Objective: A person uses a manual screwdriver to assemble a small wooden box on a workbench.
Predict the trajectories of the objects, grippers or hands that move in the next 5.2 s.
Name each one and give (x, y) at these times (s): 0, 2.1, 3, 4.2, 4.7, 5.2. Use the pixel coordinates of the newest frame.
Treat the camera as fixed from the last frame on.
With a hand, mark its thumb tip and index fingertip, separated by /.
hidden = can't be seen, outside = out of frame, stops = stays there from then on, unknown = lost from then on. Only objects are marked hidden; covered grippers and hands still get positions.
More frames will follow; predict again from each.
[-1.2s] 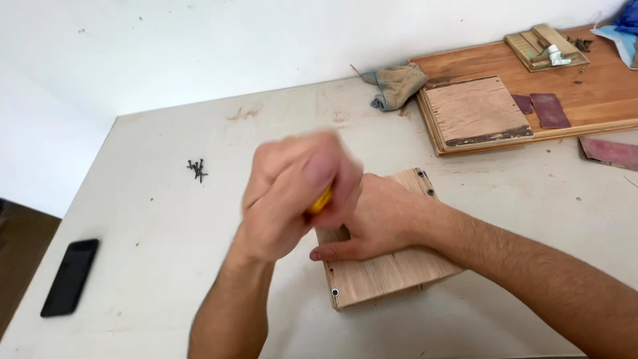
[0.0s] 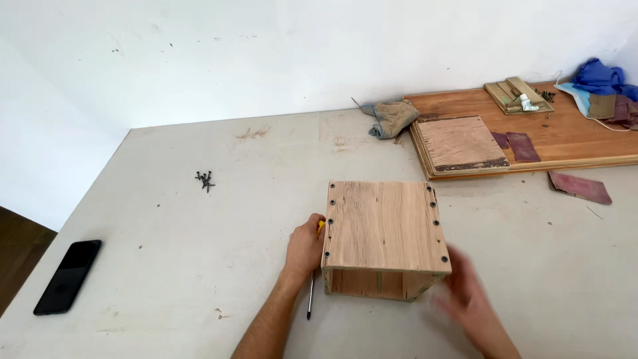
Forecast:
black screw: hidden (248, 180) (440, 221) (440, 231) (445, 235) hidden
black screw: hidden (248, 180) (343, 211) (323, 209) (315, 211) (315, 211)
left hand: (325, 227)/(328, 227) (239, 188)/(242, 188) (340, 220)/(345, 205) (321, 214)/(326, 203) (319, 217)/(322, 210) (320, 217)/(321, 210)

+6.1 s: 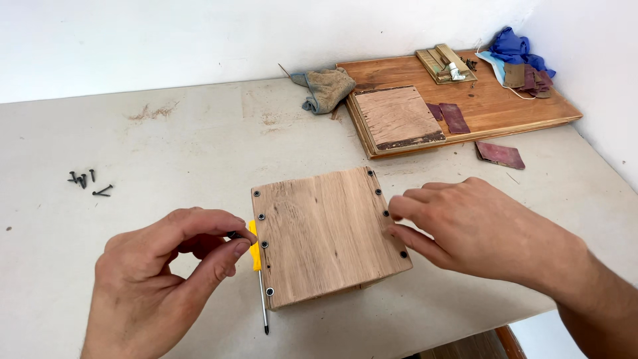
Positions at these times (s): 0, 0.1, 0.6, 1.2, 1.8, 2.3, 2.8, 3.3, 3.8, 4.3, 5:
black screw: (235, 235) (234, 233) (234, 238) (233, 247) (260, 251) (262, 262) (260, 261) (257, 252) (258, 254) (258, 258) (266, 255)
left hand: (244, 244)/(241, 234) (243, 243)/(241, 234) (242, 245)/(238, 236) (244, 251)/(243, 248) (263, 258)/(263, 257) (264, 266)/(268, 270) (267, 266)/(258, 272) (263, 259)/(255, 268) (262, 259)/(257, 264) (263, 262)/(258, 266) (271, 261)/(263, 269)
right hand: (388, 232)/(428, 238) (389, 234)/(421, 239) (391, 230)/(429, 239) (391, 233)/(400, 240) (386, 233)/(399, 242) (393, 235)/(382, 235) (394, 239)/(384, 240) (394, 233)/(391, 238) (392, 236)/(399, 242) (381, 229)/(416, 236) (379, 228)/(423, 244)

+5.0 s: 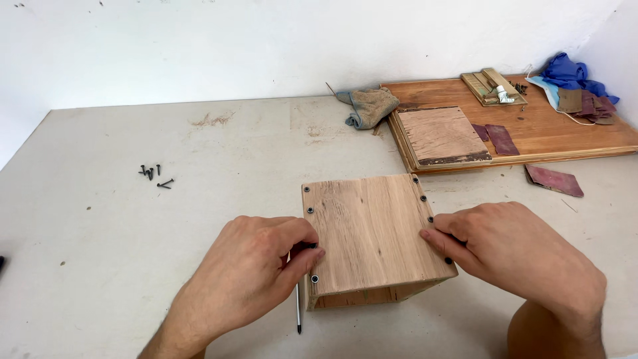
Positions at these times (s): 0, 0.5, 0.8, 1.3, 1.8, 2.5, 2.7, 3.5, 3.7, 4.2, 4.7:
left hand: (317, 252)/(308, 259) (314, 252)/(310, 262) (320, 244)/(307, 253) (313, 245)/(321, 238) (313, 253)/(310, 256) (278, 223)/(278, 219) (276, 221)/(274, 223) (271, 218)/(272, 220) stops
right hand: (423, 235)/(469, 255) (429, 233)/(474, 255) (446, 223)/(464, 236) (334, 248)/(339, 243) (319, 250)/(314, 240) (313, 253)/(329, 254) (310, 243)/(337, 249) (310, 254)/(337, 258) stops

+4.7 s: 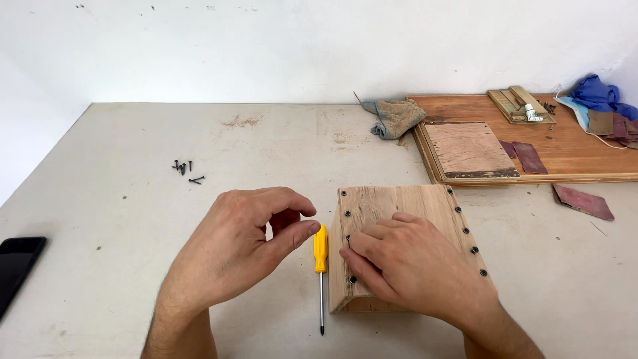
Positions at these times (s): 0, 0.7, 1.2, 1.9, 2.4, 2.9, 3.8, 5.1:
yellow-handled screwdriver: (321, 262) (321, 262) (321, 262) (299, 254) (289, 162) (358, 208) (383, 204) (359, 200)
left hand: (313, 224)/(311, 225) (318, 227)/(316, 228) (312, 226)/(305, 225) (314, 232)/(313, 225) (262, 152)/(258, 101) (298, 211)/(276, 155) (390, 155)/(372, 113) (384, 182)/(362, 124)
right hand: (344, 255)/(374, 265) (342, 259)/(366, 266) (341, 261)/(366, 269) (381, 237)/(398, 244) (364, 243)/(349, 216) (352, 251)/(338, 241) (376, 255)/(392, 268) (382, 240)/(405, 258)

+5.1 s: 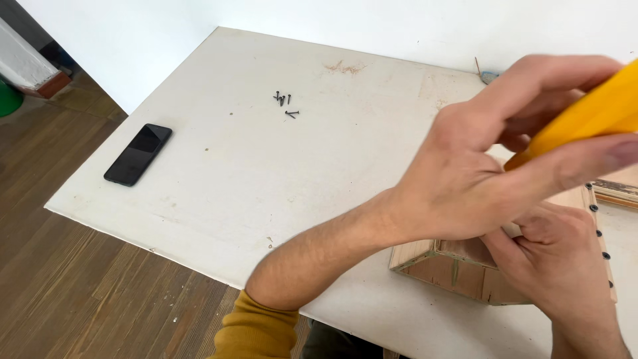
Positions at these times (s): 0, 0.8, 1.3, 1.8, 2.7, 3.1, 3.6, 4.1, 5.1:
yellow-handled screwdriver: (573, 125) (540, 134) (519, 130) (535, 130) (541, 131) (540, 130) hidden hidden hidden
left hand: (561, 134)/(562, 57) (350, 172)/(355, 170) unknown
right hand: (488, 215)/(509, 242) (459, 212)/(457, 207) (453, 208)/(452, 208) (452, 213)/(451, 208) (456, 210)/(459, 220) (457, 210)/(454, 211) (453, 204)/(480, 228) (469, 205)/(456, 201) (452, 207)/(464, 219)

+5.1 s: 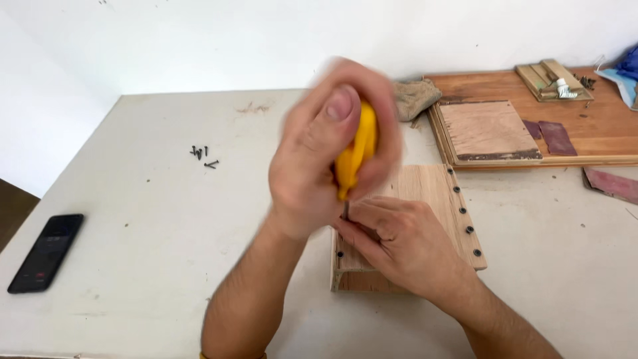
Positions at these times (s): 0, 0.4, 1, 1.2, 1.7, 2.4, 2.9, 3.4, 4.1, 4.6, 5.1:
yellow-handled screwdriver: (356, 152) (300, 125) (351, 156) (346, 153) (344, 146) (317, 154) (338, 180) (285, 180) (353, 141) (347, 132) (332, 139)
left hand: (326, 93)/(353, 98) (337, 97)/(331, 91) (347, 117)/(344, 104) (328, 115)/(384, 149) (352, 101)/(355, 96) (285, 99)/(337, 147) (345, 154)/(361, 205) (308, 153)/(280, 203) (338, 67)/(372, 85) (353, 88)/(363, 103) (325, 68)/(359, 72)
right hand: (342, 227)/(357, 234) (349, 228)/(363, 238) (344, 226)/(343, 228) (348, 247)/(341, 226) (346, 269)/(348, 197) (348, 272)/(350, 202) (348, 269)/(358, 217) (348, 270)/(351, 198) (346, 270)/(351, 198) (345, 272)/(351, 198) (387, 255)/(376, 191)

